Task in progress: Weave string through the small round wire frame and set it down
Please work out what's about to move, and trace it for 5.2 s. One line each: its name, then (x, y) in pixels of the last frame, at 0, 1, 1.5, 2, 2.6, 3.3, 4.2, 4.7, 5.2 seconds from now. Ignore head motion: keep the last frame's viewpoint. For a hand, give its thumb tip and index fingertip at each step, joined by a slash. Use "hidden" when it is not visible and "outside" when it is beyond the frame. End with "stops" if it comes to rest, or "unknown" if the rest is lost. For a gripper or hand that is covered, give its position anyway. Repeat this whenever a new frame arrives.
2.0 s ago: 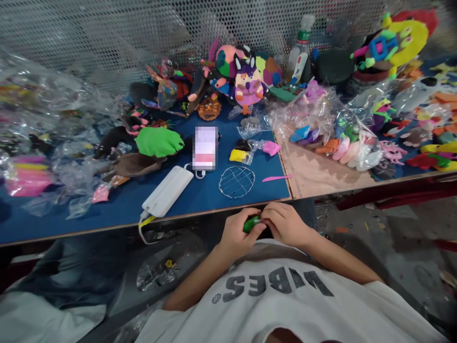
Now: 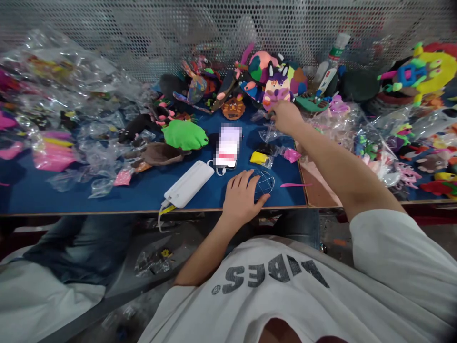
pink clay lump: (291, 154) (291, 154) (291, 154) (293, 150) (282, 135) (278, 141) (280, 142) (278, 150) (276, 158)
clear plastic clay wrapper: (286, 152) (286, 152) (286, 152) (288, 150) (280, 137) (278, 143) (278, 144) (276, 146) (276, 154)
left hand: (269, 194)/(261, 177) (255, 124)/(260, 150) (268, 132)/(267, 128) unknown
right hand: (273, 119)/(270, 117) (301, 130)/(305, 129) (315, 140)/(321, 133) (289, 149)/(289, 146) (284, 138)/(284, 134) (278, 144)/(280, 148) (282, 147)/(281, 136) (277, 153)/(279, 150) (279, 139)/(275, 145)

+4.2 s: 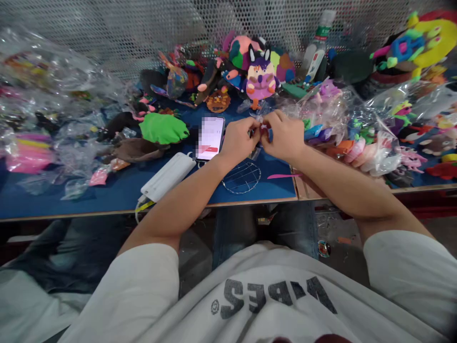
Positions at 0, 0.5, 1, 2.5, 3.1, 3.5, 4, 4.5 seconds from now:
pink clay lump: (264, 128) (261, 136) (259, 145) (265, 113) (261, 120) (265, 116) (265, 121) (263, 127)
clear plastic clay wrapper: (262, 131) (262, 134) (260, 141) (269, 117) (263, 123) (266, 119) (264, 124) (262, 130)
left hand: (260, 130)/(261, 131) (259, 140)/(254, 143) (262, 118)/(253, 135) (258, 113)/(256, 129) (260, 125)/(259, 128) (259, 118)/(257, 126) (257, 122)/(257, 123) (256, 122)/(258, 126)
right hand: (265, 132)/(263, 121) (262, 141)/(265, 139) (258, 121)/(257, 131) (286, 91)/(290, 115) (268, 119)/(267, 125) (279, 109)/(277, 119) (266, 122)/(264, 112) (269, 123)/(261, 122)

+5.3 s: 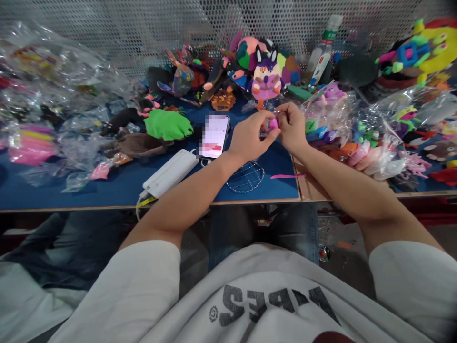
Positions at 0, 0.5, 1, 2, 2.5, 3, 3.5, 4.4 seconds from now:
pink clay lump: (273, 124) (272, 128) (253, 129) (258, 106) (261, 119) (256, 113) (258, 129) (264, 120)
left hand: (279, 129)/(273, 118) (280, 132)/(270, 108) (257, 104)/(260, 121) (248, 103)/(257, 99) (266, 117)/(263, 112) (249, 102)/(246, 104) (257, 110)/(266, 113) (265, 115)/(262, 111)
right hand: (280, 107)/(275, 112) (281, 108)/(275, 108) (289, 108)/(281, 105) (259, 135)/(267, 102) (263, 126)/(266, 120) (269, 121)/(266, 116) (260, 135)/(263, 112) (261, 142)/(260, 106)

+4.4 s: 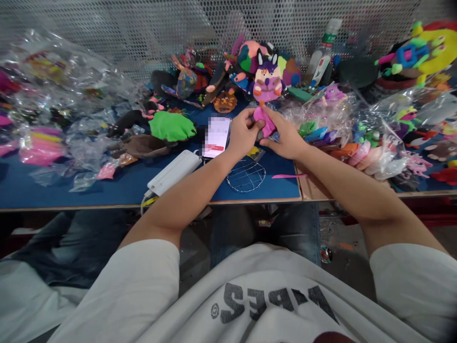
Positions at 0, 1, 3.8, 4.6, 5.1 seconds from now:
pink clay lump: (264, 121) (290, 121) (245, 112) (240, 113) (244, 112)
smartphone with lit screen: (216, 137) hidden (210, 142) (206, 140) (204, 139)
right hand: (262, 142)/(260, 108) (278, 118)/(278, 124) (236, 117)/(244, 123) (236, 128)/(241, 126) unknown

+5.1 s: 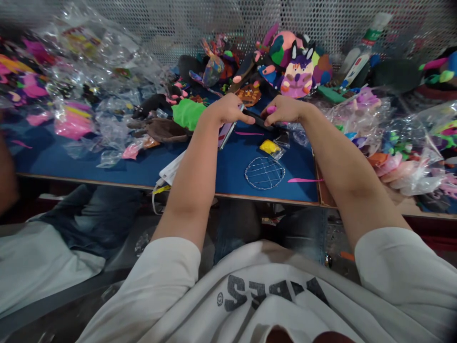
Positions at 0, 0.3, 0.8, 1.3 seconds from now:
smartphone with lit screen: (226, 131) (225, 130) (226, 133) (239, 138)
left hand: (256, 123)/(247, 117) (254, 123)/(247, 115) (248, 119)/(241, 108) (259, 128)/(251, 118)

